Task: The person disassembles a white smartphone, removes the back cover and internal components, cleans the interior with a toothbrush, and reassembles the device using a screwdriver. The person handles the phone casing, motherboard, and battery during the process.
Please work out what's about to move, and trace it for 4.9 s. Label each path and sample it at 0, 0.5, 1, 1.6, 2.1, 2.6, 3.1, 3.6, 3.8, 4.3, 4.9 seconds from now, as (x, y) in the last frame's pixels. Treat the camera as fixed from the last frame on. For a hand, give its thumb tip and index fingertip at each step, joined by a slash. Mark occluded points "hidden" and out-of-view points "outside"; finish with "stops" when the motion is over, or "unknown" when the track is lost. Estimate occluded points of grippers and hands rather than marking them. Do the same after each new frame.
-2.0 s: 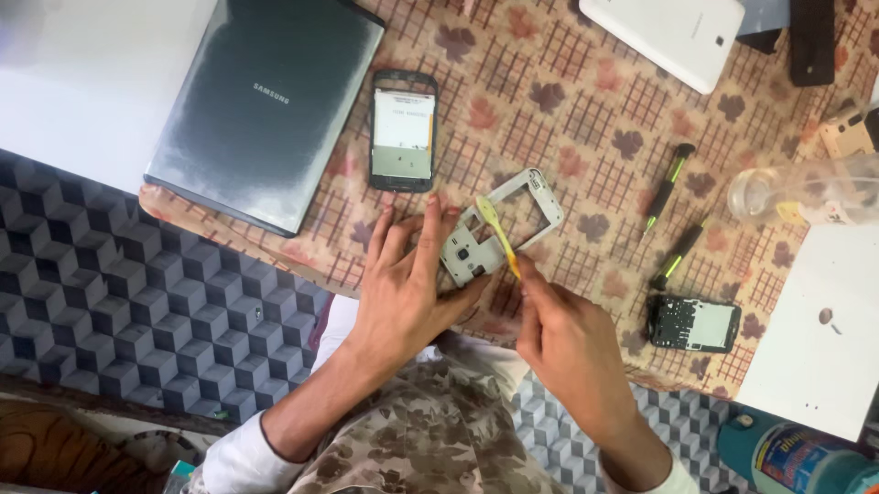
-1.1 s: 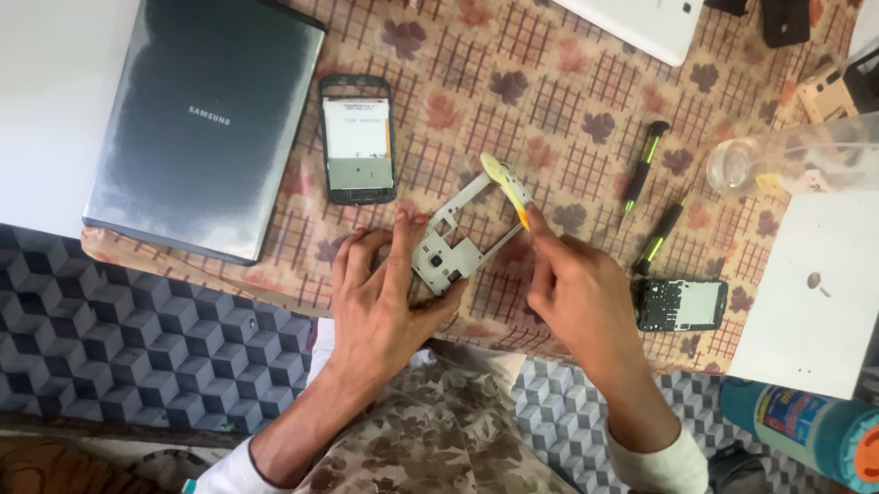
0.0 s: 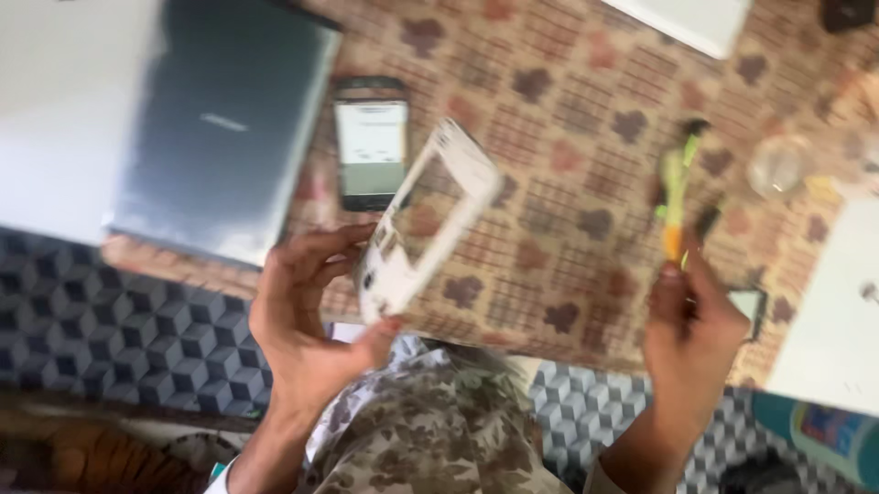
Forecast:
yellow toothbrush: (673, 236) (590, 297) (612, 309) (666, 313) (648, 247) (614, 221) stops
white phone housing frame: (426, 222) (546, 263) (542, 259) (490, 243) (486, 233) (515, 259) (522, 253) (508, 246) (508, 246) (508, 246) (510, 297)
black phone chassis with metal plate: (743, 313) (743, 313) (743, 313) (743, 313) (743, 313) (743, 313) (704, 330) (679, 397) (604, 348) (534, 273) (508, 265)
left hand: (403, 311)/(346, 236) (512, 319)/(507, 239) (511, 317)/(507, 236) (473, 230)/(459, 196) (472, 273)/(464, 183) (492, 303)/(483, 206) (506, 301)/(506, 233) (506, 328)/(502, 291) (503, 367)/(512, 342) (445, 293)/(463, 258) (465, 298)/(450, 223)
right hand: (670, 289)/(679, 254) (573, 349)/(564, 308) (599, 366)/(592, 321) (656, 345)/(662, 318) (640, 293)/(658, 259) (702, 319)/(726, 306) (709, 350)/(749, 299) (693, 392)/(717, 401) (619, 336)/(633, 345) (580, 276)/(587, 279) (546, 306)/(571, 280)

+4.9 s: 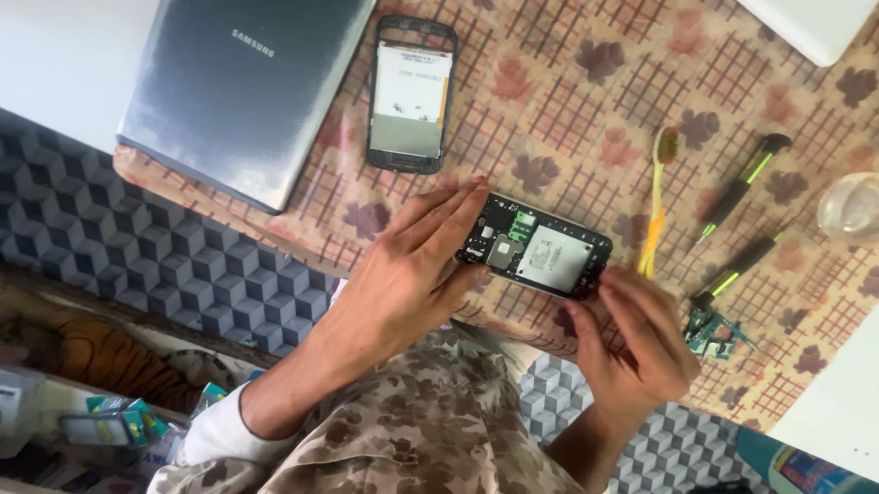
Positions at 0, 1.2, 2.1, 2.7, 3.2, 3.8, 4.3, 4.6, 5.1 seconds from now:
white phone housing frame: (527, 281) (531, 260) (541, 253) (536, 261) (549, 261) (548, 287) (716, 260) (554, 253) (558, 225)
black phone chassis with metal plate: (533, 247) (556, 236) (546, 243) (539, 248) (559, 243) (537, 248) (557, 289) (567, 222) (559, 219)
left hand: (478, 273)/(477, 188) (477, 282)/(493, 179) (484, 270)/(485, 241) (484, 277)/(487, 208) (463, 233)/(491, 225) (481, 277)/(497, 149) (493, 246)/(506, 230) (472, 233)/(480, 216) (488, 216)/(520, 192)
right hand: (565, 298)/(600, 276) (640, 261)/(642, 258) (575, 271)/(583, 237) (535, 297)/(601, 225) (581, 281)/(584, 270) (589, 315)/(631, 270) (738, 310)/(698, 289) (640, 256)/(628, 241) (571, 280)/(624, 237)

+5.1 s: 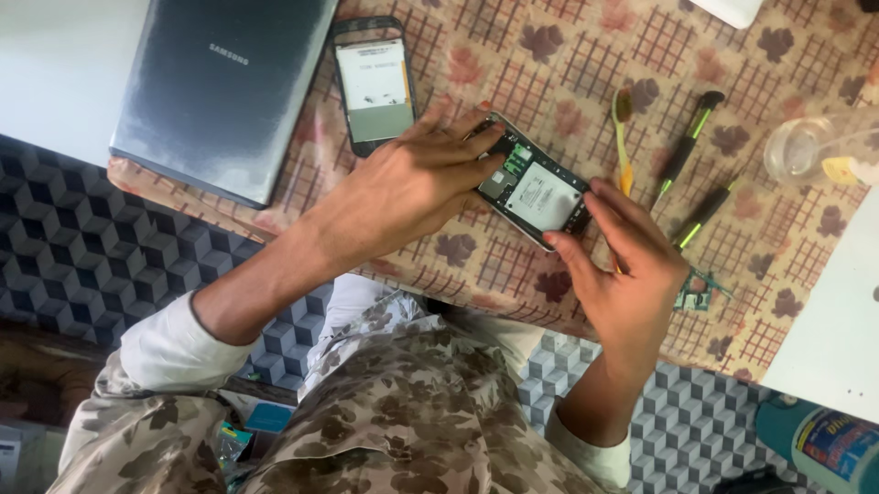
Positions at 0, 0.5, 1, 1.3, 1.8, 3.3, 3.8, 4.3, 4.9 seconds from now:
white phone housing frame: (529, 182) (511, 195) (508, 175) (506, 180) (510, 205) (490, 222) (473, 170) (461, 169) (474, 209)
black phone chassis with metal plate: (530, 182) (516, 190) (511, 174) (507, 179) (525, 202) (495, 219) (477, 167) (468, 169) (492, 193)
left hand: (467, 187)/(492, 159) (462, 168)/(469, 102) (459, 136)/(480, 90) (455, 144)/(479, 89) (502, 272)/(521, 100) (447, 137)/(529, 100) (464, 113)/(473, 43) (408, 123)/(458, 54) (398, 143)/(509, 88)
right hand: (547, 238)/(589, 191) (512, 243)/(564, 191) (530, 256)/(584, 195) (564, 242)/(583, 196) (546, 245)/(556, 202) (477, 268)/(531, 192) (526, 250)/(545, 198) (500, 256)/(532, 213) (514, 256)/(548, 237)

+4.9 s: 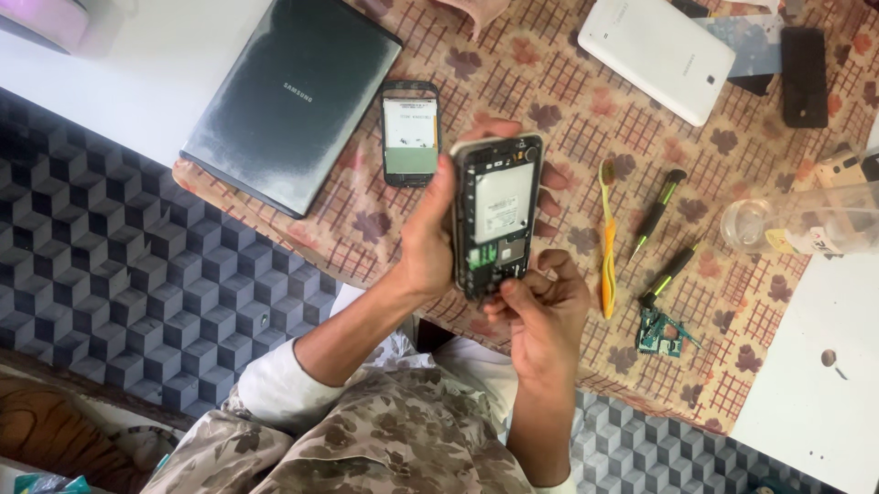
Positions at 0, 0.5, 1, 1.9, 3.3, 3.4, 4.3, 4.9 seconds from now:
white phone housing frame: (492, 215) (470, 202) (485, 217) (486, 240) (523, 260) (524, 262) (543, 265) (529, 278)
black phone chassis with metal plate: (497, 217) (529, 275) (620, 261) (493, 240) (523, 262) (524, 265) (541, 269) (529, 281)
left hand: (441, 160)/(518, 135) (413, 131)/(494, 113) (448, 151)/(529, 143) (473, 160)/(541, 166) (540, 238)/(567, 200) (538, 241)/(564, 204) (534, 241)/(547, 210) (526, 221)/(524, 209)
right hand: (508, 278)/(536, 264) (599, 291)/(601, 275) (669, 247)/(692, 214) (503, 241)/(519, 169) (582, 243)/(561, 263) (582, 242)/(562, 260) (596, 238)/(599, 221) (582, 264)/(598, 229)

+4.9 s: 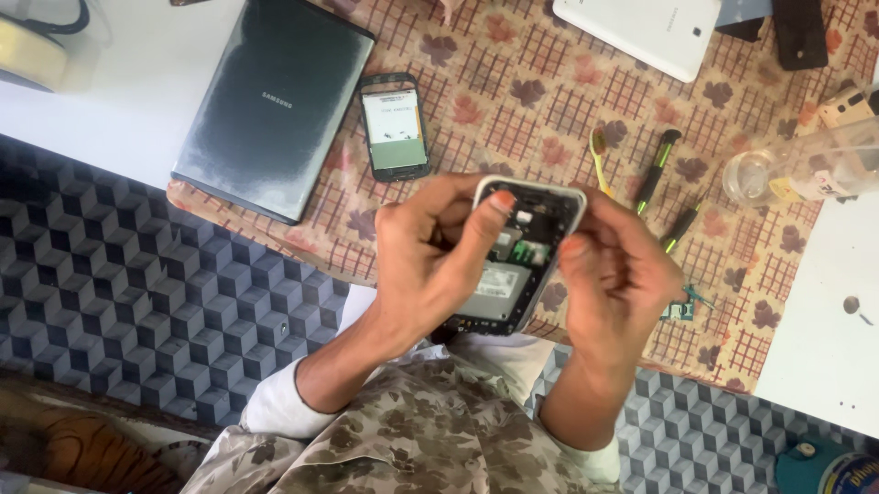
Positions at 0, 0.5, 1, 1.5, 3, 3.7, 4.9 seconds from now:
white phone housing frame: (512, 255) (522, 224) (522, 203) (517, 194) (519, 204) (506, 209) (477, 255)
black phone chassis with metal plate: (512, 258) (523, 224) (525, 203) (520, 194) (523, 204) (509, 232) (471, 277)
left hand: (499, 197)/(500, 185) (491, 224)/(500, 176) (492, 237)/(490, 146) (484, 236)/(478, 149) (487, 250)/(487, 171) (487, 214)/(471, 164) (508, 178)/(517, 186)
right hand: (565, 234)/(581, 195) (527, 256)/(581, 184) (529, 289)/(565, 206) (558, 253)/(566, 209) (548, 243)/(564, 233) (516, 259)/(495, 233) (521, 247)/(513, 233)

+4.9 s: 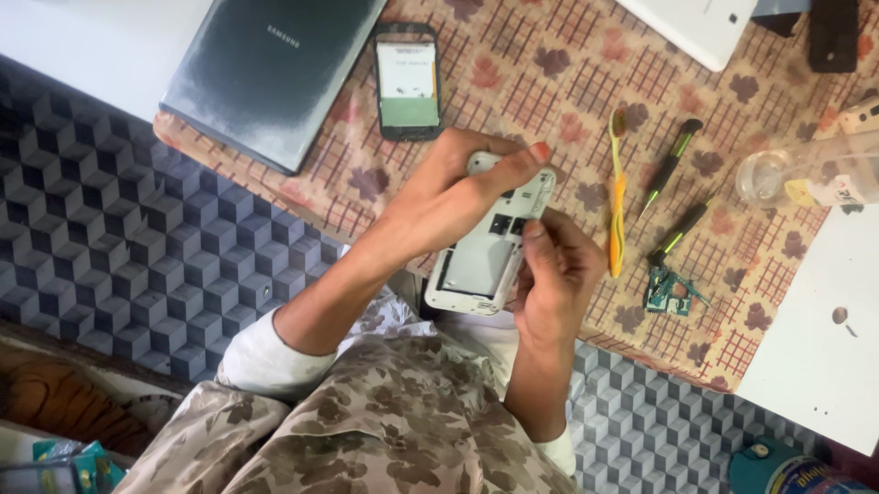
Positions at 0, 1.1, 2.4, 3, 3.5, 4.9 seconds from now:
white phone housing frame: (489, 233) (518, 256) (522, 170) (535, 178) (627, 165) (499, 165)
black phone chassis with metal plate: (481, 255) (516, 271) (516, 203) (522, 194) (502, 154) (593, 165)
left hand: (538, 153)/(541, 164) (519, 157)/(511, 182) (487, 217)/(518, 165) (501, 214)/(498, 129) (476, 187)/(491, 140) (449, 145)/(474, 134)
right hand: (535, 230)/(526, 215) (563, 180)/(544, 194) (550, 239)/(557, 220) (560, 225)/(580, 215) (646, 219)/(646, 206) (585, 220)/(593, 209)

